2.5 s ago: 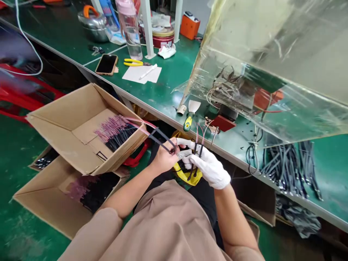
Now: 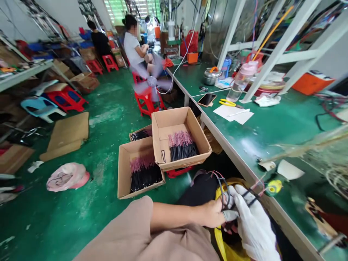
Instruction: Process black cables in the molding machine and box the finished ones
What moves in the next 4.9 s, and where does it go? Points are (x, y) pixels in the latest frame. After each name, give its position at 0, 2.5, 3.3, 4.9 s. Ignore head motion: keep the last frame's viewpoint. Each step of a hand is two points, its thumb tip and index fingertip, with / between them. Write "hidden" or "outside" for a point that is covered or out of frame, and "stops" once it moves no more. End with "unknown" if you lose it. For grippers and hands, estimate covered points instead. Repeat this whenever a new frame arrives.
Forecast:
scraper with yellow-green handle: (282, 180) (286, 175) outside outside
left hand: (241, 224)/(242, 210) (284, 184)/(284, 185) (335, 222)/(347, 212) outside
right hand: (235, 195)/(235, 188) outside outside outside

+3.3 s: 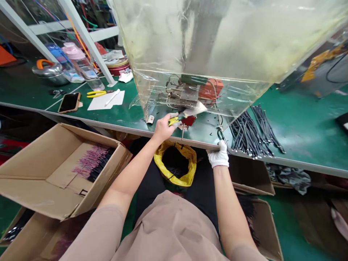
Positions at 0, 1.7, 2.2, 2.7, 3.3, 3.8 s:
scraper with yellow-green handle: (186, 114) (189, 116) (171, 117) (153, 119) (155, 116) (150, 124)
pair of black cables: hidden hidden hidden hidden (246, 135) (188, 136)
left hand: (177, 125)/(177, 117) (180, 114)/(177, 113) unknown
right hand: (220, 141)/(219, 142) (218, 142)/(217, 143) (238, 129)/(243, 130) unknown

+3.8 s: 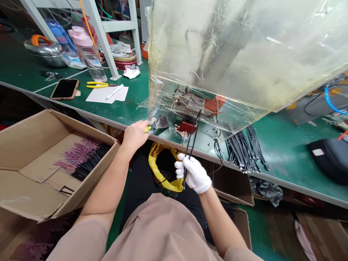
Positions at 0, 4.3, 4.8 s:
scraper with yellow-green handle: (154, 125) (161, 126) (161, 126)
left hand: (149, 131)/(150, 126) (191, 151)/(191, 151) (191, 159)/(190, 158)

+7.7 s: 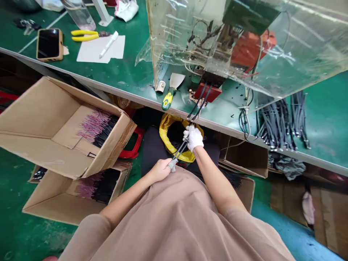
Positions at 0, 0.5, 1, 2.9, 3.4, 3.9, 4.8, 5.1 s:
pair of black cables: (181, 149) (182, 150) (146, 122) (183, 139) (150, 148) (163, 147) (171, 144) (169, 137)
pair of black cables: (200, 102) (200, 102) (200, 102) (203, 141) (179, 141) (189, 142) (188, 142) (187, 129)
left hand: (172, 165)/(173, 171) (172, 174)/(168, 184) (161, 149)/(164, 150) (195, 160)/(188, 172) (173, 164)/(172, 173) (181, 163)/(179, 170) (178, 158)/(178, 164) (179, 149)/(182, 154)

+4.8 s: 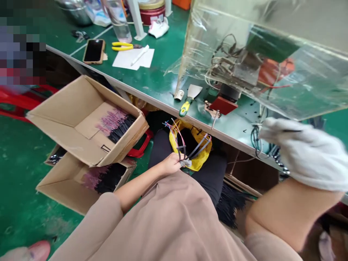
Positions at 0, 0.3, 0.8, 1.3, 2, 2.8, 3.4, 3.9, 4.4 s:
pair of black cables: (180, 149) (179, 142) (167, 128) (161, 125) (161, 124) (148, 125) (148, 125) (149, 126) (151, 122)
pair of black cables: (197, 149) (197, 137) (181, 127) (178, 124) (177, 123) (162, 121) (161, 120) (162, 119) (166, 118)
pair of black cables: hidden hidden hidden hidden (279, 106) (212, 120) (213, 115) (211, 115) (212, 112)
left hand: (184, 163)/(184, 169) (187, 155)/(189, 160) (186, 151)/(187, 145) (183, 148)/(183, 141) (185, 147)/(187, 141) (176, 146)/(177, 141) (175, 146)/(176, 142) (174, 146)/(177, 143) (178, 145)/(180, 141)
right hand: (276, 130)/(276, 121) (242, 145)/(234, 140) (253, 137)/(244, 134) (285, 133)/(282, 137) (238, 138)/(230, 133) (215, 103)/(213, 98) (216, 98)/(211, 94) (216, 100)/(210, 97) (208, 138)/(203, 139)

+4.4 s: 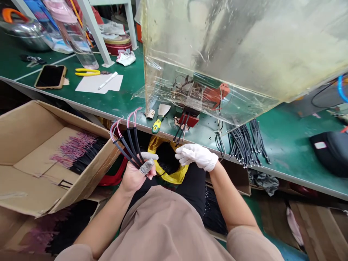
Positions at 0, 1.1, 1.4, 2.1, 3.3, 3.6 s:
pair of black cables: (122, 146) (133, 134) (147, 116) (172, 123) (100, 148) (98, 146)
pair of black cables: (134, 141) (141, 130) (155, 115) (177, 122) (114, 137) (113, 137)
pair of black cables: (182, 127) (182, 127) (182, 127) (185, 125) (143, 144) (143, 140)
pair of black cables: hidden hidden (263, 135) (248, 149) (182, 132) (183, 131)
left hand: (152, 164)/(155, 159) (159, 153)/(160, 148) (174, 133)/(169, 127) (186, 134)/(184, 145) (140, 162)/(139, 168) (139, 161)/(137, 169)
right hand: (181, 151)/(178, 152) (241, 138)/(242, 139) (269, 124)/(270, 127) (249, 138)/(250, 134) (182, 117)/(180, 116) (183, 116)/(181, 113)

